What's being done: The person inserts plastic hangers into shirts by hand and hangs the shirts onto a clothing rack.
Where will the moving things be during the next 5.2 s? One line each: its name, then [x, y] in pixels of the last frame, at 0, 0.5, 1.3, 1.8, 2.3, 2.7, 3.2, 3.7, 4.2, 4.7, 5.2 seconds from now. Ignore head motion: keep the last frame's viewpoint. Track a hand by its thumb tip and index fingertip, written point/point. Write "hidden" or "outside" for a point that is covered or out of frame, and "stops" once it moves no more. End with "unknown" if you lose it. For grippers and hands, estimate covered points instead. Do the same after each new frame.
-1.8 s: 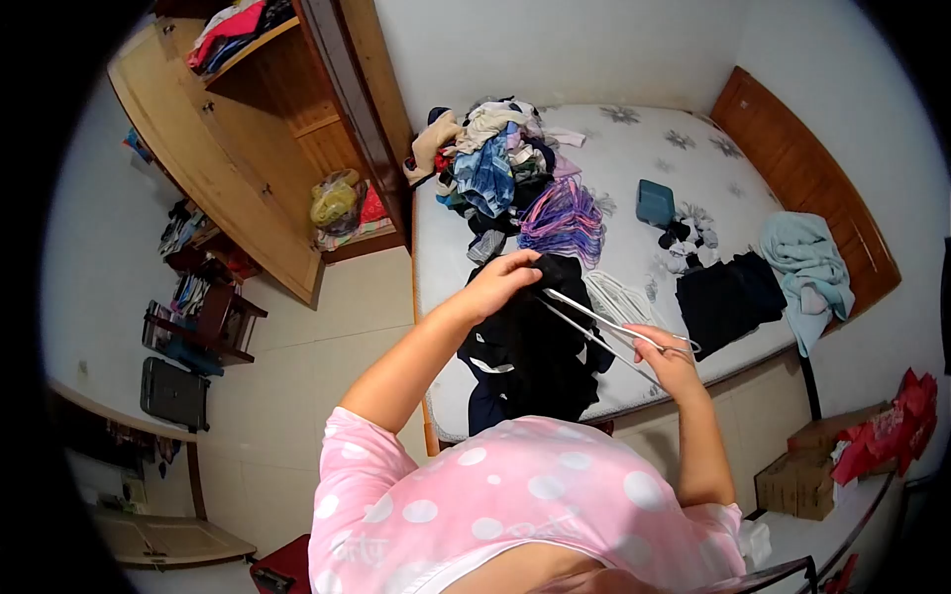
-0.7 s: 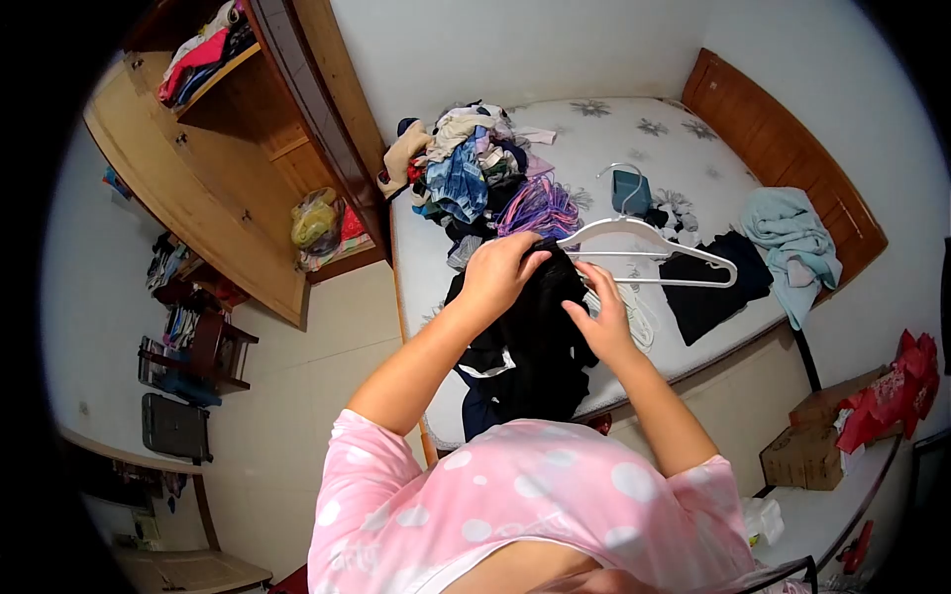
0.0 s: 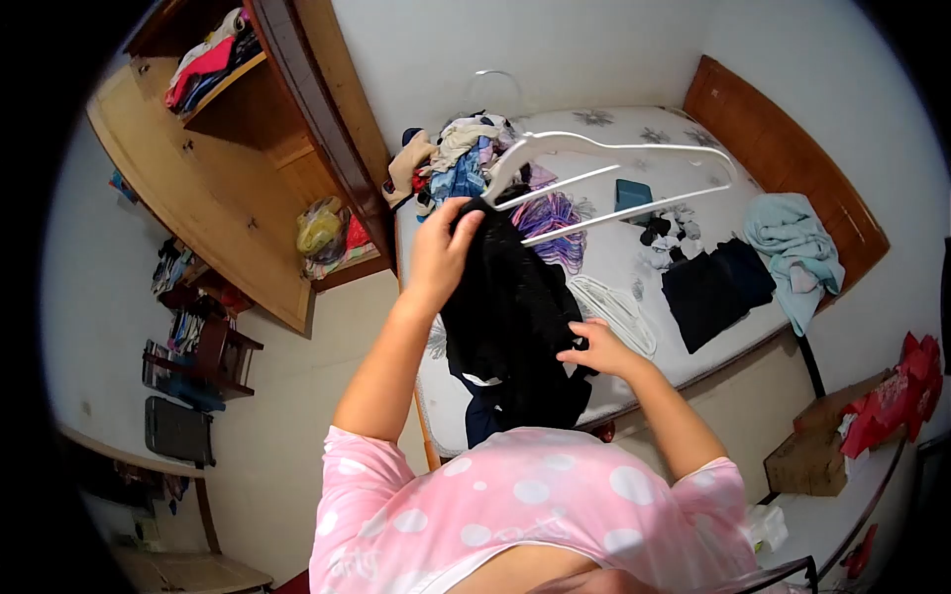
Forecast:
black dotted top: [513, 309] [533, 315] [540, 340] [597, 331] [714, 325] [745, 338] [702, 336] [691, 330] [706, 320] stops
white plastic hanger: [572, 171] [551, 235] [540, 254] [640, 248] [766, 258] [773, 275] [708, 272] stops
left hand: [477, 214]/[472, 205] [450, 247]/[444, 236] [464, 265]/[459, 254] [536, 246]/[530, 225] [666, 268]/[667, 271] [726, 310]/[722, 319] [685, 325]/[682, 325] [660, 316]/[655, 317] [603, 332]/[602, 332] [596, 348]/[595, 348] [556, 307]/[539, 317]
right hand: [563, 361]/[565, 334] [673, 302]/[665, 297] [632, 285]/[634, 268] [719, 282]/[725, 271] [814, 295]/[815, 293] [814, 279]/[816, 281] [744, 266]/[749, 269] [731, 264]/[734, 259] [646, 321]/[647, 315] [637, 323]/[642, 320] [666, 288]/[658, 290]

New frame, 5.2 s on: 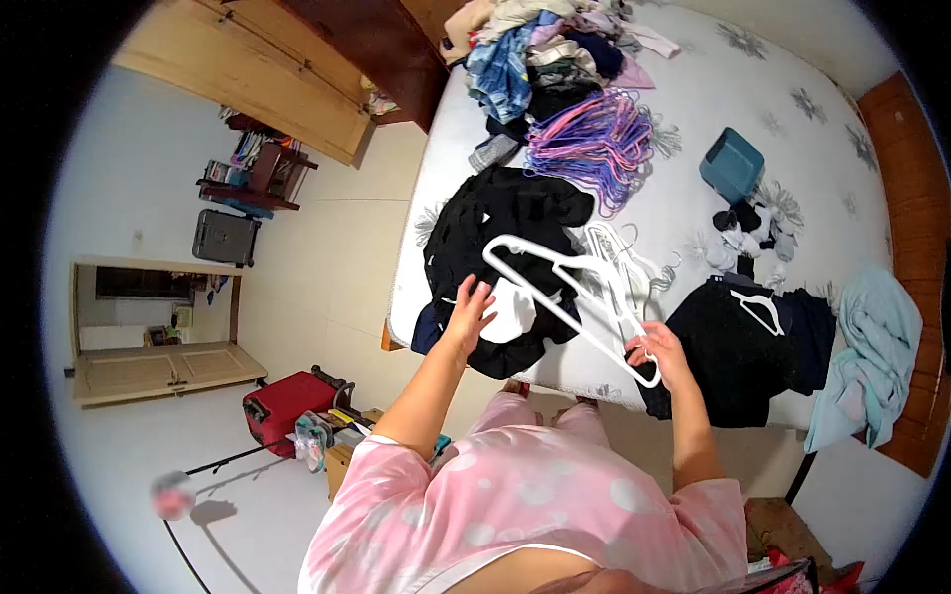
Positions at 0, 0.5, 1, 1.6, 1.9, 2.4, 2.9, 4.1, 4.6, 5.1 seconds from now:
black shirt: [513, 230] [513, 230] [516, 242] [531, 312] [567, 342] [568, 370] [616, 349] [627, 447] [655, 425] [665, 424]
white plastic hanger: [580, 297] [532, 332] [561, 358] [542, 355] [587, 357] [663, 452] [703, 425] [674, 489] [751, 544] [742, 525]
left hand: [481, 285]/[474, 279] [465, 269]/[475, 273] [467, 259]/[465, 244] [461, 331]/[443, 310] [471, 343]/[490, 295] [540, 408]/[563, 397] [540, 544]/[572, 451] [635, 538]/[645, 535] [586, 419]/[596, 408] [612, 454]/[620, 450]
right hand: [643, 337]/[638, 328] [555, 339]/[553, 344] [575, 402]/[569, 405] [482, 379]/[516, 345] [546, 405]/[553, 381] [621, 482]/[621, 465] [670, 460]/[691, 445] [620, 548]/[650, 528] [710, 580]/[732, 560] [716, 550]/[730, 531]

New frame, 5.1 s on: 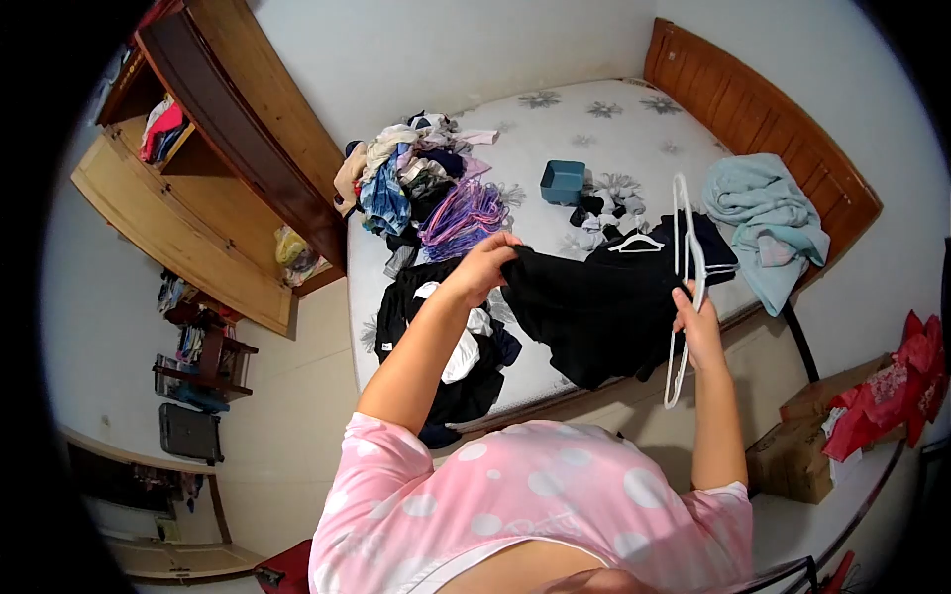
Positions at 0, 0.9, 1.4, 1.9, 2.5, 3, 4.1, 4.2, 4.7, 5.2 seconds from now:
black shirt: [594, 309] [537, 321] [539, 335] [548, 335] [556, 327] [568, 346] [543, 319] [542, 322] [564, 340] [554, 340]
white plastic hanger: [688, 282] [611, 333] [593, 339] [580, 334] [607, 324] [612, 324] [610, 275] [613, 281] [583, 285] [563, 282]
left hand: [518, 251]/[521, 246] [507, 253]/[507, 250] [520, 263]/[521, 254] [531, 275]/[536, 259] [548, 275]/[555, 244] [601, 310]/[595, 295] [513, 264]/[489, 258] [510, 269]/[484, 264] [496, 281]/[472, 278] [513, 290]/[494, 283]
right hand: [676, 291]/[677, 284] [639, 365]/[627, 341] [615, 371]/[600, 347] [599, 361]/[583, 338] [610, 337]/[598, 316] [595, 324]/[600, 328] [592, 331]/[593, 322] [591, 335]/[592, 326] [680, 323]/[661, 291] [627, 304]/[625, 268]

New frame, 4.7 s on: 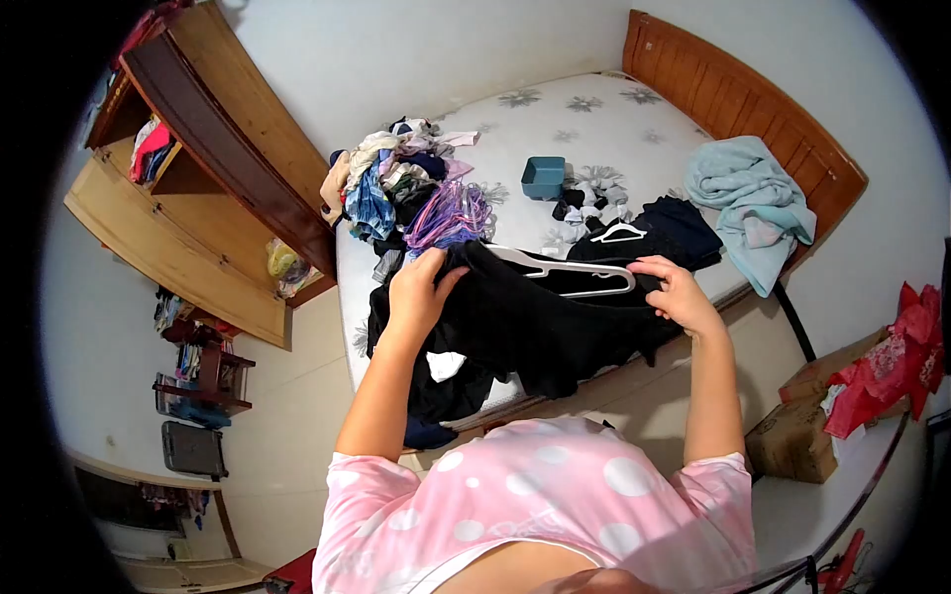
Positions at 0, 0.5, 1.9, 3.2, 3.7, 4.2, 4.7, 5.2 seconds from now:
black shirt: [535, 324] [530, 324] [539, 342] [673, 311] [641, 294] [619, 284] stops
white plastic hanger: [550, 269] [535, 267] [534, 288] [722, 241] [652, 232] [620, 236] stops
left hand: [465, 270]/[441, 269] [482, 278]/[463, 272] [505, 225]/[520, 216] [585, 317]/[592, 311] [584, 305]/[578, 308] [567, 301]/[566, 294] [546, 299]/[544, 299] [503, 311]/[503, 311]
right hand: [653, 301]/[631, 270] [594, 284]/[590, 248] [598, 288]/[606, 283] [769, 249]/[778, 242] [683, 223]/[686, 217] [646, 227]/[650, 224] [622, 246]/[622, 242] [568, 306]/[568, 302]

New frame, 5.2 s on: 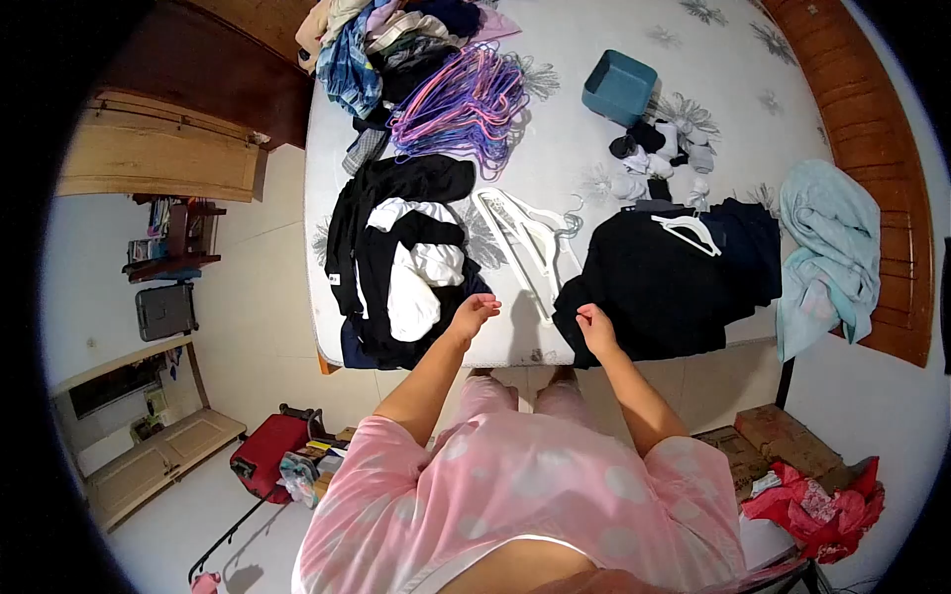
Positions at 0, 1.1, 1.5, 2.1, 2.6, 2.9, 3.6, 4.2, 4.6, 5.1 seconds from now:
white plastic hanger: [523, 241] [502, 256] [446, 320] [422, 332] [441, 340] [465, 333] [455, 320] [550, 323] [657, 363] [704, 361]
black garment with white label: [371, 190] [371, 190] [371, 190] [371, 190] [371, 190] [365, 211] [386, 252] [513, 310] [601, 356] [588, 343]
left hand: [492, 305]/[493, 298] [387, 317]/[392, 312] [342, 290]/[356, 283] [349, 315]/[355, 321] [375, 289]/[371, 281] [346, 295]/[344, 296] [410, 366]/[411, 333] [497, 422]/[505, 401] [595, 437]/[598, 395] [615, 435]/[633, 420]
right hand: [578, 316]/[580, 310] [519, 302]/[520, 302] [504, 364]/[502, 365] [435, 339]/[451, 341] [451, 348]/[451, 346] [481, 350]/[481, 345] [434, 357]/[436, 340] [552, 419]/[559, 400] [664, 495]/[684, 478] [726, 483]/[728, 460]

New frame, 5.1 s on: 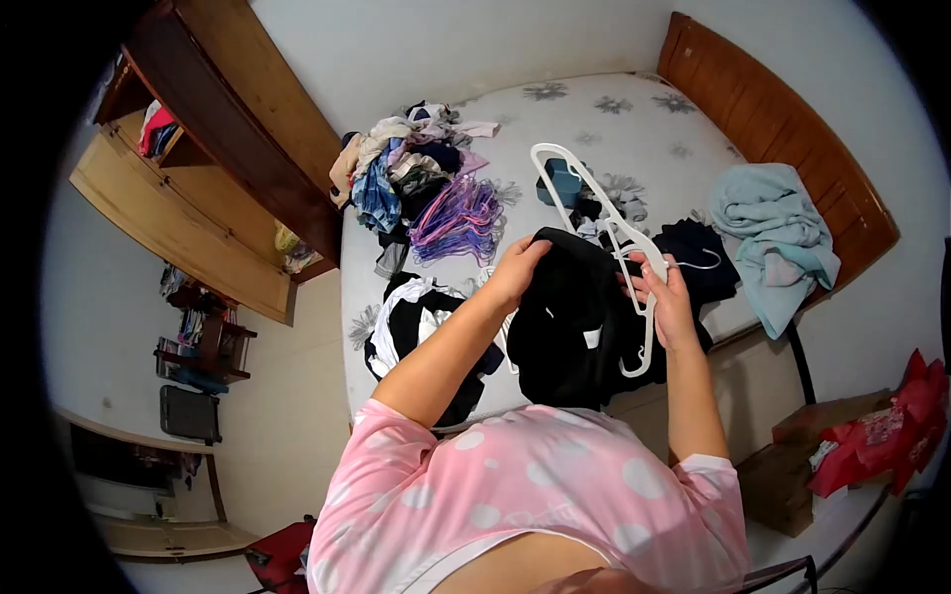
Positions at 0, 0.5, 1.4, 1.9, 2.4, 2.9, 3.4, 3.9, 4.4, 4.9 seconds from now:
white plastic hanger: [612, 241] [617, 258] [596, 247] [615, 255] [592, 257] [571, 249] [587, 316] [523, 338] [530, 355] [537, 356]
black garment with white label: [568, 319] [540, 298] [570, 332] [562, 329] [549, 335] [561, 336] [495, 315] [491, 319] [492, 316] [505, 346]
left hand: [547, 241]/[559, 242] [520, 237]/[530, 224] [552, 287]/[557, 270] [535, 246]/[558, 260] [512, 263]/[524, 270] [515, 296]/[524, 294] [436, 245]/[447, 245] [453, 265]/[456, 255] [442, 302]/[435, 273] [465, 305]/[460, 293]
right hand: [650, 264]/[643, 255] [582, 287]/[592, 274] [602, 256]/[586, 258] [600, 300]/[600, 284] [592, 280]/[580, 276] [574, 268]/[560, 270] [635, 348]/[610, 324] [561, 322]/[531, 334] [530, 325]/[516, 318] [544, 322]/[542, 338]

